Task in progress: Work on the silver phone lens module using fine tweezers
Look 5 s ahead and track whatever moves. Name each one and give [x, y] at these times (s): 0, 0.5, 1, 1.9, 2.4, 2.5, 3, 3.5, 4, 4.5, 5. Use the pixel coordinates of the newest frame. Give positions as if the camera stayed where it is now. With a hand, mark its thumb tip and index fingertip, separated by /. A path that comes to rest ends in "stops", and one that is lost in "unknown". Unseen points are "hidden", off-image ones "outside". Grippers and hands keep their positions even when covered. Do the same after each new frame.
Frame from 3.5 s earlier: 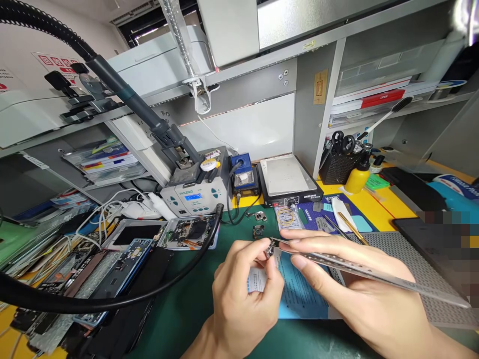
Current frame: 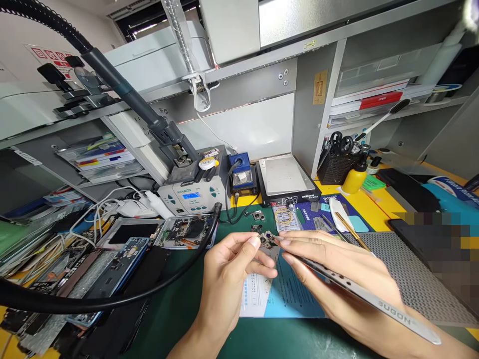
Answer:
silver phone lens module: [266, 240] [264, 239] [268, 240] [267, 241] [266, 242] [266, 242] [264, 241] [265, 244] [266, 243] [266, 245] [255, 238]
fine metal tweezers: [346, 284] [351, 269] [350, 271] [354, 280] [354, 280] [354, 281] [362, 272] [360, 250] [346, 243] [346, 243] [335, 223]
left hand: [260, 237]/[262, 240] [256, 239]/[258, 240] [260, 243]/[262, 241] [258, 244]/[261, 243] [256, 239]/[259, 241] [256, 239]/[259, 241] [255, 238]/[259, 239] [254, 244]/[258, 242] [253, 241]/[257, 239] [257, 242]/[262, 238] [250, 233]/[251, 224]
right hand: [297, 262]/[284, 253] [296, 255]/[284, 244] [294, 255]/[282, 246] [297, 261]/[283, 252] [298, 263]/[285, 254] [298, 261]/[285, 254] [298, 256]/[289, 247] [299, 248]/[293, 240] [290, 250]/[288, 226] [296, 247]/[291, 233] [295, 222]/[291, 213]

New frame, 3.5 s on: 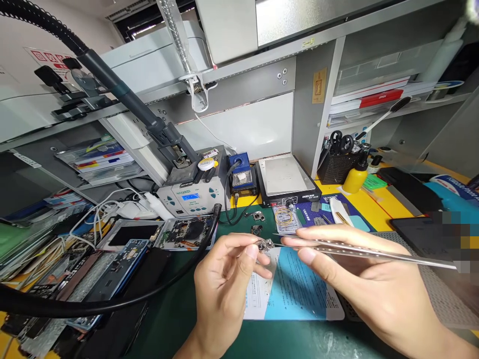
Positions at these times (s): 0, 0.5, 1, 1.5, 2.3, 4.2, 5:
silver phone lens module: [265, 245] [265, 245] [266, 247] [254, 239] [315, 229] [307, 242] [308, 244]
fine metal tweezers: [361, 252] [347, 245] [347, 245] [336, 224] outside hidden [453, 300]
left hand: [253, 246]/[257, 244] [253, 243]/[256, 240] [257, 244]/[262, 240] [250, 235]/[250, 225] [308, 223]/[310, 211] [298, 231]/[317, 224] [300, 236]/[318, 222]
right hand: [299, 250]/[293, 242] [289, 253]/[287, 228] [296, 249]/[291, 235] [295, 223]/[290, 214] [353, 263]/[377, 258] unknown

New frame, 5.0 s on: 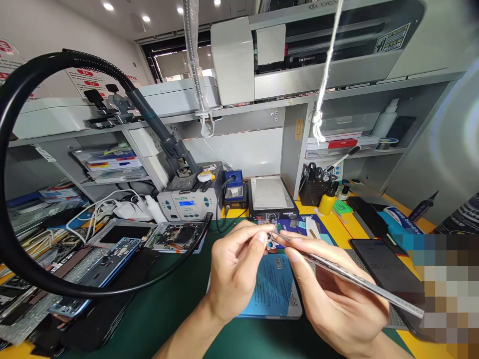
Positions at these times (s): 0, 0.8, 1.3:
left hand: [266, 235]/[280, 226] [267, 232]/[272, 228] [266, 231]/[269, 233]

